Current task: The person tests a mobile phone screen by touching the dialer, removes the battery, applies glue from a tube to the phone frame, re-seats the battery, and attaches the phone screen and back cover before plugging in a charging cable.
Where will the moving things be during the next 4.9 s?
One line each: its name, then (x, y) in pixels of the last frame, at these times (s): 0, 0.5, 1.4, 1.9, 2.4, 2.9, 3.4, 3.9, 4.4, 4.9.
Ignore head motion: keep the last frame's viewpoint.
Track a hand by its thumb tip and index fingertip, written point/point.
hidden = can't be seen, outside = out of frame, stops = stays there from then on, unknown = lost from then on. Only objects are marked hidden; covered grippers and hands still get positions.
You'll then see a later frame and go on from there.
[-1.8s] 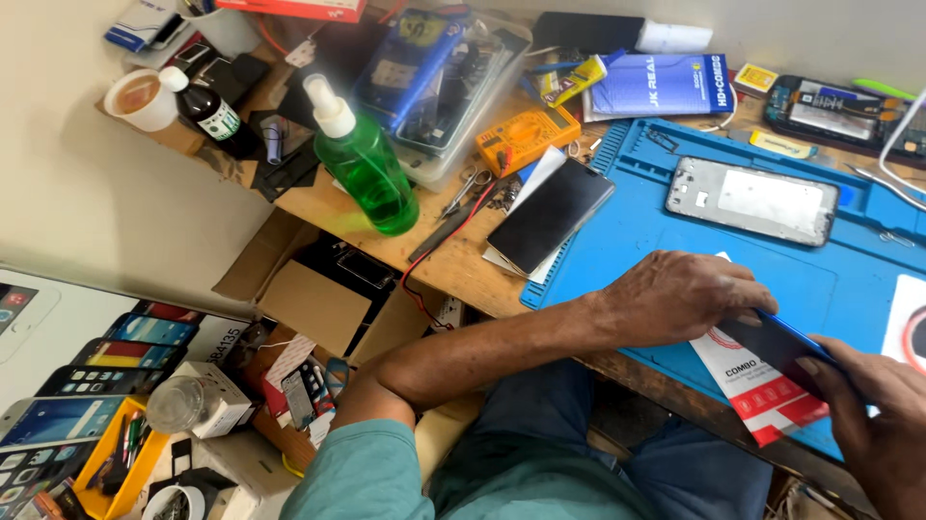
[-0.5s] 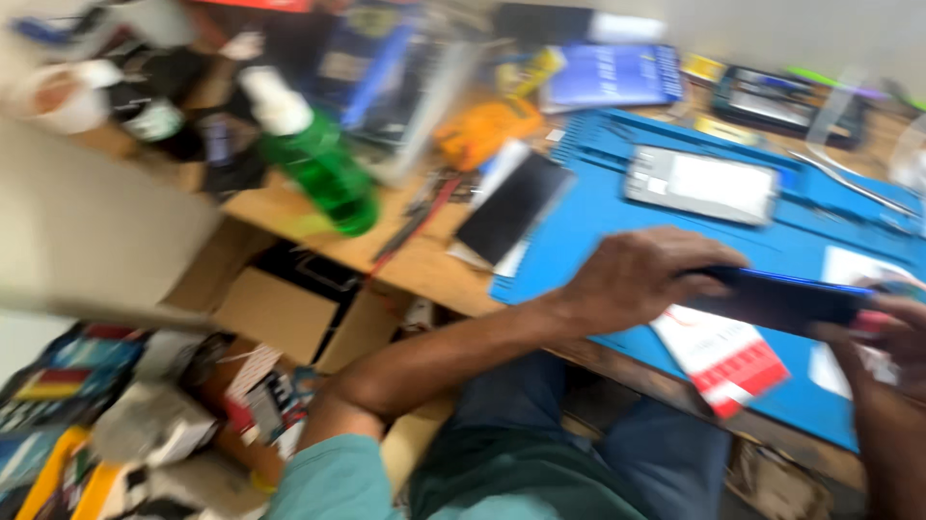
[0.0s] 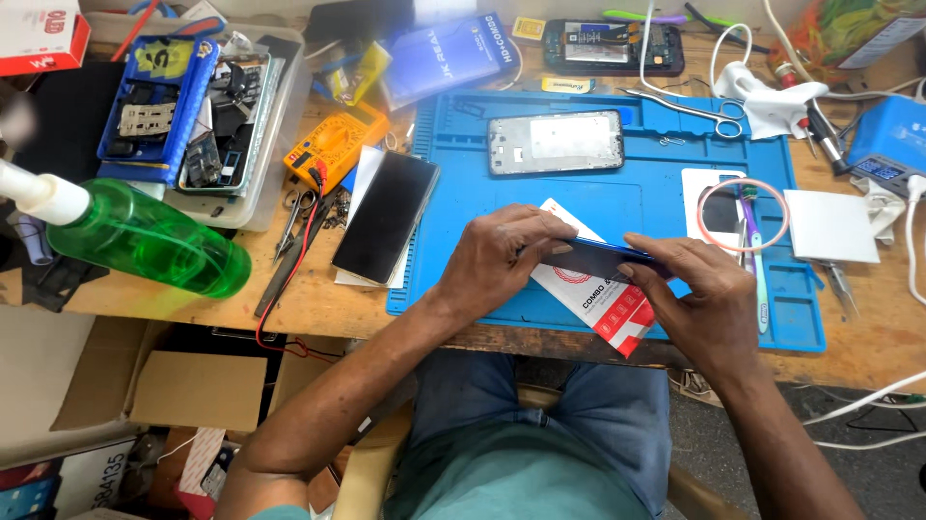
blue phone with red-stamped screen film: (608, 260) (597, 258) (581, 247) (595, 183) (577, 203) (584, 176) (617, 143) (642, 265) outside (759, 302)
white multi-head charging cable: hidden hidden hidden hidden hidden hidden hidden (739, 448) (880, 491) (776, 431)
left hand: (559, 244)/(572, 230) (569, 250)/(580, 233) (533, 238)/(544, 214) (564, 237)/(568, 202) (571, 227)/(562, 200) (587, 223)/(586, 188) (620, 191)/(605, 154) (630, 295)/(652, 274) outside/(797, 512) (706, 312)/(729, 306)
right hand: (629, 269)/(631, 239) (610, 265)/(606, 239) (609, 260)/(606, 219) (610, 222)/(611, 181) (603, 241)/(602, 198) (770, 327)/(790, 294) (828, 514)/(811, 492) (710, 456)/(702, 456) outside/(868, 438) (782, 352)/(764, 339)

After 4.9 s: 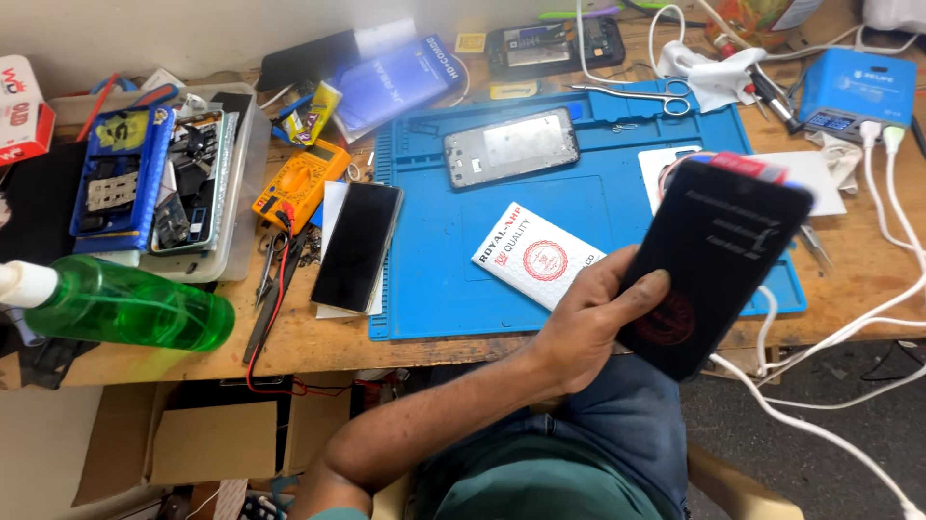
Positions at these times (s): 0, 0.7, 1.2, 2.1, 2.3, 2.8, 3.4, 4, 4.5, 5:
blue phone with red-stamped screen film: (709, 263) (643, 370) (504, 230) (486, 227) (485, 226) (496, 235) (485, 236) (480, 229) (529, 230) (569, 252)
white multi-head charging cable: (752, 387) (779, 431) (631, 295) (610, 287) (610, 287) (598, 291) (596, 309) (588, 309) (551, 406) (589, 422)
left hand: (659, 281)/(685, 271) (595, 363)/(618, 345) (507, 246)/(506, 224) (496, 244)/(491, 221) (496, 243)/(489, 221) (493, 245)/(497, 231) (491, 255)/(486, 235) (507, 265)/(482, 233) (523, 279)/(526, 236) (556, 327)/(543, 254)
right hand: (743, 308)/(729, 298) (703, 304)/(705, 285) (607, 273)/(598, 261) (587, 263)/(572, 268) (584, 267)/(572, 268) (558, 291)/(560, 269) (551, 301)/(554, 280) (551, 302)/(553, 286) (599, 337)/(602, 278) (586, 327)/(592, 260)

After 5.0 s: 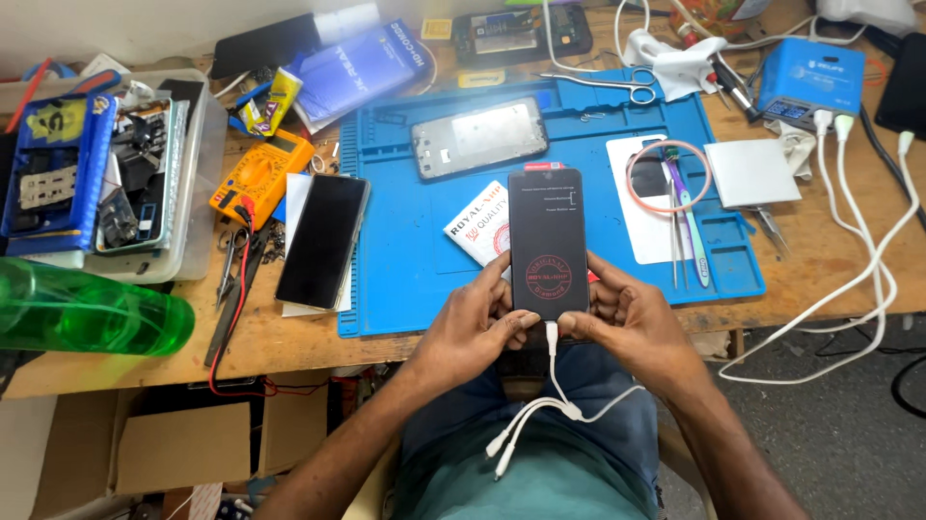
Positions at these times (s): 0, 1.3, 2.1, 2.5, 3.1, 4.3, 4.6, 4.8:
blue phone with red-stamped screen film: (548, 241) (523, 243) stops
silver-backed phone display frame: (479, 137) (412, 78) (406, 81) (473, 122) (446, 125) stops
left hand: (535, 315)/(522, 243) (354, 87)/(425, 96) (390, 133)/(398, 73) (470, 158)/(487, 117) (307, 103)/(295, 69) (332, 296)/(281, 253) (359, 320)/(335, 279) (450, 346)/(430, 292)
right hand: (564, 316)/(571, 249) (606, 270)/(617, 236) (602, 274)/(612, 241) (599, 272)/(606, 237) (593, 267)/(603, 236) (588, 234)/(599, 190) (601, 228)/(611, 185) (600, 230)/(610, 187)

